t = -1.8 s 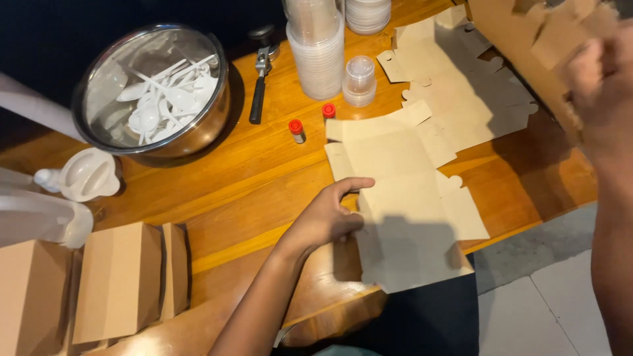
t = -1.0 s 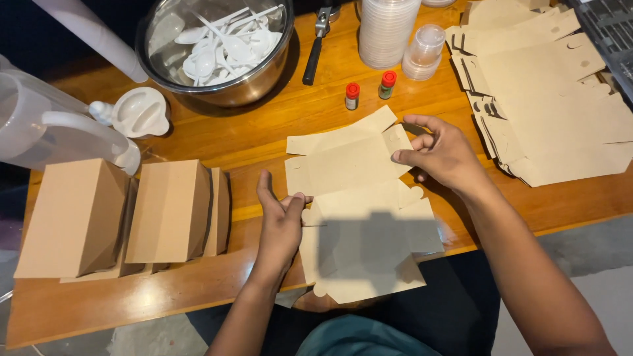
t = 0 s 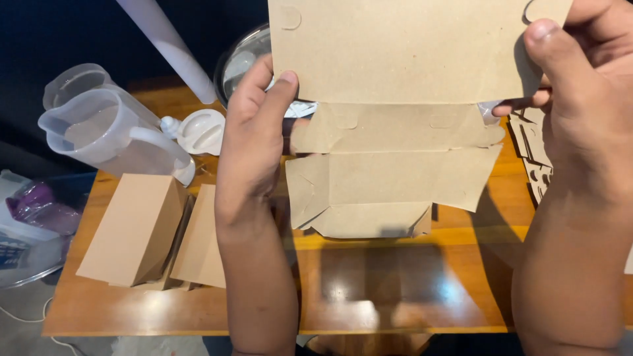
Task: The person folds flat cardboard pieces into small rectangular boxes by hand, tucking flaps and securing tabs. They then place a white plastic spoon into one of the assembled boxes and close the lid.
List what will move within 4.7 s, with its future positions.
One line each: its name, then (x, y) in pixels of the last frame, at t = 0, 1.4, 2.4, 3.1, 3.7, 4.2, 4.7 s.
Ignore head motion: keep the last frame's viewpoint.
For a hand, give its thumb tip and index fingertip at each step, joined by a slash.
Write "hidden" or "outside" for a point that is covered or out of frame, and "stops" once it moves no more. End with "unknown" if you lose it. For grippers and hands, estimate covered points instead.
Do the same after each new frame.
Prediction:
kraft cardboard box blank: (396, 109) (436, 112) (417, 93) (439, 74) (438, 73) (441, 64) (441, 64)
left hand: (293, 72)/(310, 53) (396, 112)/(390, 102) (386, 86)/(384, 75) (389, 85)/(386, 74) (384, 82)/(380, 68) (385, 82)/(384, 75) (380, 81)/(384, 75)
right hand: (537, 25)/(543, 20) (499, 104)/(519, 93) (435, 69)/(458, 67) (421, 90)/(424, 104) (420, 93)/(422, 99) (424, 94)/(424, 96) (423, 94)/(425, 101)

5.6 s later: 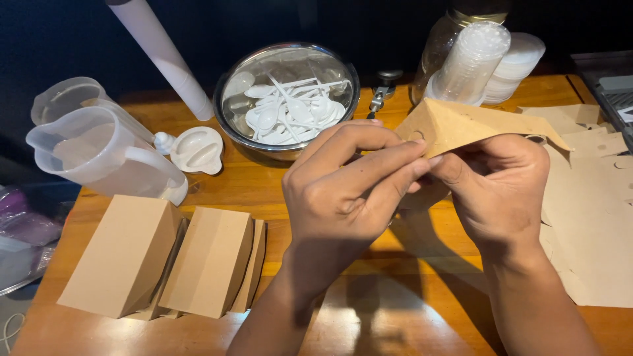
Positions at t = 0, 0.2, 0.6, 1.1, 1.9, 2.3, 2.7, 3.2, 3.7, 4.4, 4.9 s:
kraft cardboard box blank: (455, 133) (456, 136) (454, 155) (461, 157) (425, 145) (410, 164) (429, 142) (408, 154) (368, 127) (357, 129) (356, 125)
left hand: (421, 152)/(420, 147) (430, 183)/(427, 154) (419, 176)/(434, 131) (434, 182)/(447, 133) (350, 138)/(344, 83) (318, 137)/(317, 100) (438, 178)/(425, 155) (399, 146)/(400, 144) (405, 145)/(403, 142) (401, 148)/(402, 152) (400, 147)/(400, 148)
right hand: (429, 162)/(433, 155) (425, 161)/(431, 149) (434, 182)/(431, 156) (430, 186)/(425, 177) (520, 175)/(485, 161) (522, 109)/(520, 100) (501, 129)/(514, 132) (458, 135)/(464, 134) (425, 143)/(423, 141) (423, 143)/(423, 149) (412, 153)/(419, 155)

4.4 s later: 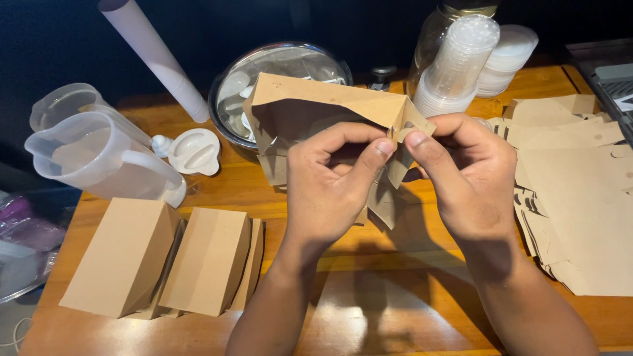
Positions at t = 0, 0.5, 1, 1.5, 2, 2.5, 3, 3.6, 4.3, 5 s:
kraft cardboard box blank: (346, 124) (345, 120) (346, 120) (344, 129) (344, 140) (350, 137) (371, 171) (396, 133) (394, 165) (358, 145)
left hand: (388, 141)/(390, 145) (388, 140)/(388, 141) (386, 136)/(389, 143) (392, 144)/(394, 143) (389, 160)/(395, 160) (379, 153)/(388, 154) (363, 144)/(366, 137) (389, 186)/(386, 93) (406, 181)/(403, 138) (386, 158)/(393, 148)
right hand: (412, 136)/(412, 141) (401, 146)/(409, 148) (402, 147)/(413, 141) (411, 139)/(415, 141) (423, 175)/(436, 155) (407, 172)/(447, 136) (434, 174)/(436, 164) (437, 170)/(431, 175) (457, 209)/(449, 157) (467, 161)/(439, 136)

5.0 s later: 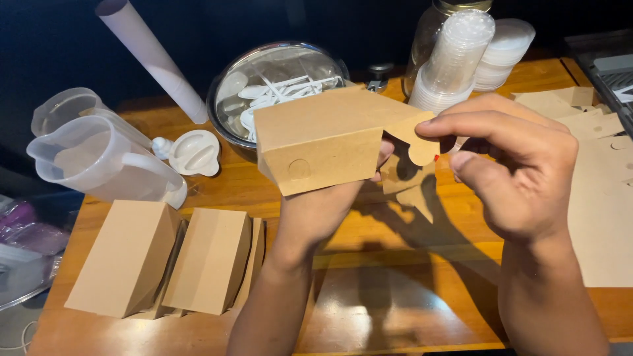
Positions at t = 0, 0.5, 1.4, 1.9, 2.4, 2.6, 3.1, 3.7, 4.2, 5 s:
kraft cardboard box blank: (351, 143) (345, 145) (342, 139) (344, 148) (321, 139) (315, 130) (324, 139) stops
left hand: (379, 155)/(385, 146) (386, 149)/(376, 136) (389, 150)/(375, 136) (390, 147)/(376, 135) (358, 131)/(340, 139) (347, 132)/(336, 114) (373, 138)/(367, 153) (380, 149)/(378, 133) (373, 140)/(369, 118) (369, 139)/(361, 116)
right hand: (457, 157)/(429, 132) (421, 124)/(454, 98) (419, 132)/(454, 107) (407, 136)/(442, 110) (386, 190)/(385, 160) (382, 222)/(399, 167) (409, 158)/(436, 166) (407, 143)/(434, 146) (412, 139)/(425, 137) (397, 149)/(407, 149)

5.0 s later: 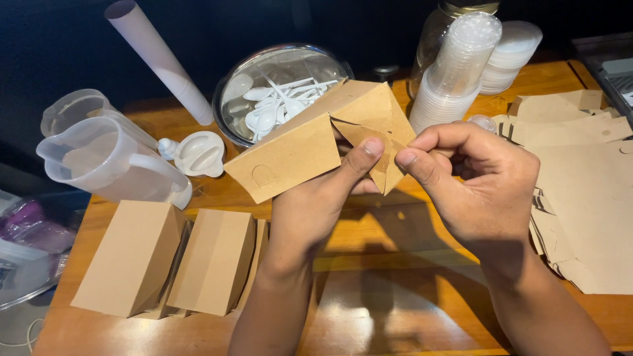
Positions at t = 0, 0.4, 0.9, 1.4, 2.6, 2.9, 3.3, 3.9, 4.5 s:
kraft cardboard box blank: (326, 138) (346, 164) (363, 160) (408, 135) (362, 156) (380, 139) (408, 123) (448, 206) (393, 168)
left hand: (376, 141)/(368, 118) (375, 169)/(376, 159) (372, 162)/(388, 129) (430, 176)/(435, 158) (386, 146)/(365, 116) (383, 140)/(378, 120) (396, 143)/(411, 127) (415, 183)/(425, 171) (384, 155)/(406, 119)
right hand: (403, 152)/(413, 151) (412, 236)/(420, 111) (422, 228)/(441, 122) (475, 93)/(423, 120) (385, 159)/(374, 148) (457, 108)/(417, 120) (430, 117)/(425, 114) (457, 164)/(435, 135) (415, 155)/(415, 134)

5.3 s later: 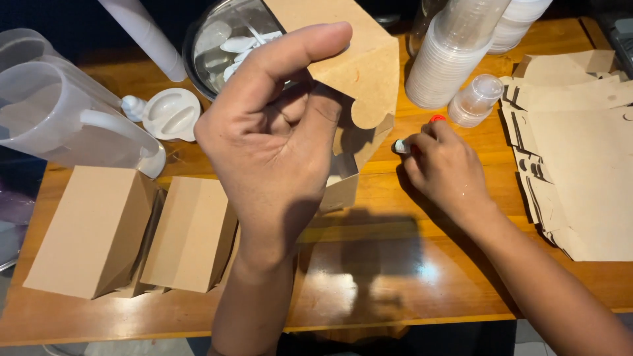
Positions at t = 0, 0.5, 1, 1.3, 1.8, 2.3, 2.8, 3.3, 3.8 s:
kraft cardboard box blank: (351, 89) (350, 87) (374, 65) (403, 57) (428, 95) (422, 92) (416, 83) (401, 87) (370, 83)
small red-capped bottle: (405, 146) (408, 126) (425, 134) hidden hidden hidden hidden hidden hidden
left hand: (322, 93)/(338, 33) (331, 95)/(352, 42) (383, 110)/(430, 73) (431, 101)/outside (431, 98)/(418, 68) (424, 98)/(406, 62) (424, 98)/(404, 62) (398, 84)/(375, 63) (340, 52)/(315, 51)
right hand: (409, 157)/(413, 145) (415, 127)/(424, 117) (435, 119)/(444, 98) (449, 92)/(456, 65) (434, 63)/(487, 72) (436, 78)/(475, 84) (453, 59)/(465, 72) (421, 80)/(446, 64) (433, 122)/(400, 72)

